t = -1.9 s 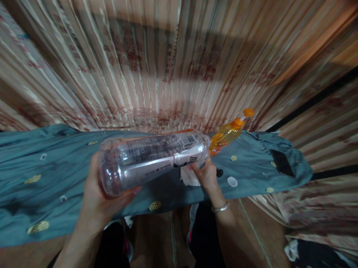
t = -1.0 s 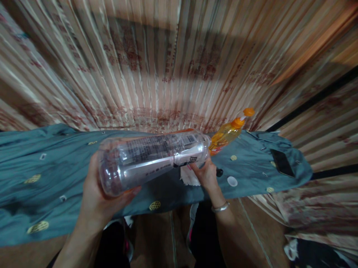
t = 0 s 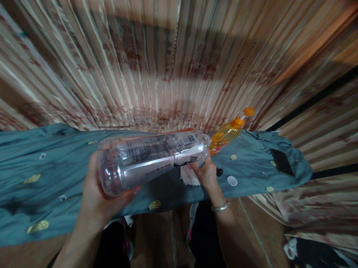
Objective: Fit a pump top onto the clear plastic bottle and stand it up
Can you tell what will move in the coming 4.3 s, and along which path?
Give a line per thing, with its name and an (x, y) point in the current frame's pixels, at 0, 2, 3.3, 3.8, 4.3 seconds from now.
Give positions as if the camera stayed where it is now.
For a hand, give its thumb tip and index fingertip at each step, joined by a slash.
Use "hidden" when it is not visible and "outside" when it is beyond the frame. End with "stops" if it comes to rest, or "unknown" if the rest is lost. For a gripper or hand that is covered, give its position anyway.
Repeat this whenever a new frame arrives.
left hand: (141, 181)/(118, 148) (141, 181)/(119, 150) (142, 181)/(119, 144) (144, 180)/(129, 147) unknown

